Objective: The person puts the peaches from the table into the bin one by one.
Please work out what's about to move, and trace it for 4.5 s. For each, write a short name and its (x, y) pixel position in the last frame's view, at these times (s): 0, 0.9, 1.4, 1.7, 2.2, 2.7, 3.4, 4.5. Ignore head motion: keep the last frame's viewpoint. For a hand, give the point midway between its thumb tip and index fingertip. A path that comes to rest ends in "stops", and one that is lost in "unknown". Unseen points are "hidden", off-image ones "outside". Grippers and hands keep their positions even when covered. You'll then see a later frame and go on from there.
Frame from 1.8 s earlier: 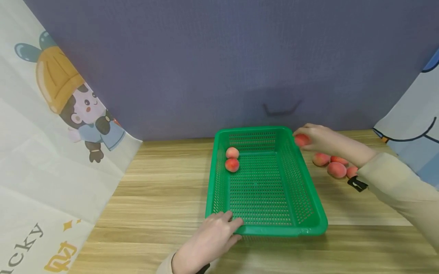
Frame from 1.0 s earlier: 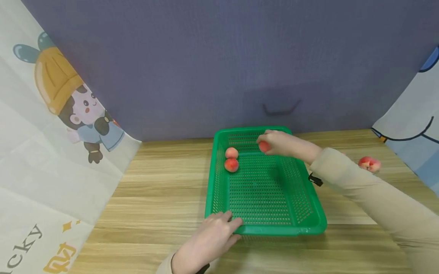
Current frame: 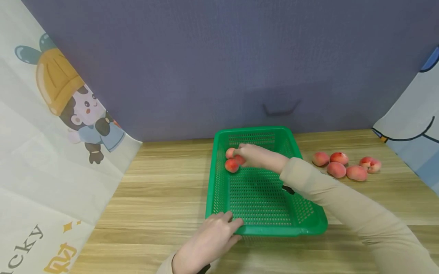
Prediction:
pink peach: (239, 160) (230, 172) (230, 176) (230, 177) (230, 179) stops
right hand: (238, 163) (231, 177) (230, 181) (230, 183) (230, 184) (230, 184) (230, 184) (233, 178)

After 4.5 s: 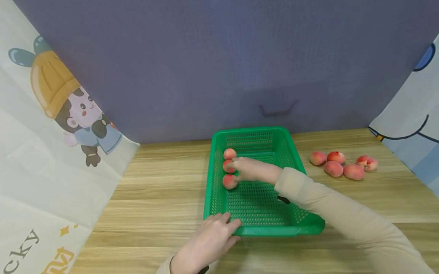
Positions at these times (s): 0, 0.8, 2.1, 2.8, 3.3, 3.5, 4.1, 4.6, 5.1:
right hand: (231, 179) (249, 167) (293, 141) (307, 141) (308, 145) (309, 147) (311, 152) (313, 155) (314, 158)

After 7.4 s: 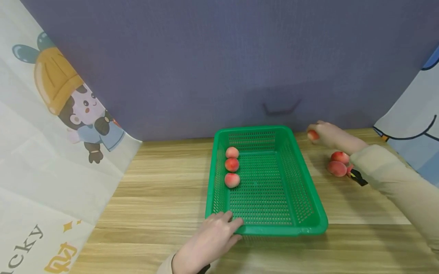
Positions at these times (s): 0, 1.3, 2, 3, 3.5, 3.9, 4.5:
pink-orange peach: (314, 135) (275, 130) (255, 143) (234, 169) (231, 180) (231, 187) (231, 193)
right hand: (313, 137) (273, 133) (254, 148) (234, 175) (232, 184) (230, 193) (233, 199)

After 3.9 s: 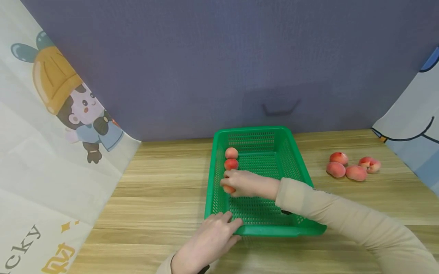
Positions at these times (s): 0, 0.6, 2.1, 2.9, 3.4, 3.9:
pink-orange peach: (230, 187) (230, 194) (231, 199) (232, 200) (235, 195) (235, 195)
right hand: (229, 194) (232, 200) (236, 206) (235, 205) (228, 200) (230, 193)

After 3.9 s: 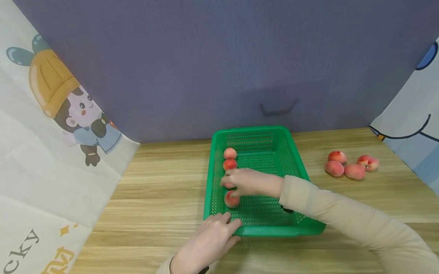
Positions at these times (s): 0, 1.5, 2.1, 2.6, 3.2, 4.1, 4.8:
reddish-pink peach: (334, 168) (334, 168) (334, 168) (334, 168) (334, 168) (334, 168) (333, 157)
left hand: (242, 237) (247, 228) stops
right hand: (229, 194) (274, 145) (296, 137) (312, 138) (320, 145) (326, 156) (327, 159)

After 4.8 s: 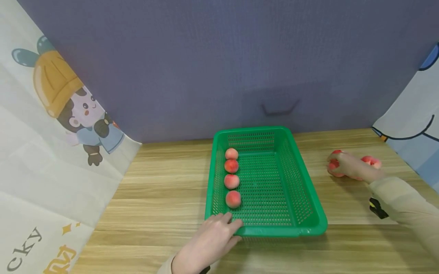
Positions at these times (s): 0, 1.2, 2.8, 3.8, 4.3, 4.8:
reddish-pink peach: (335, 167) (333, 165) (316, 136) (291, 127) (274, 131) (260, 137)
right hand: (332, 166) (331, 168) (317, 141) (291, 127) (274, 131) (260, 137)

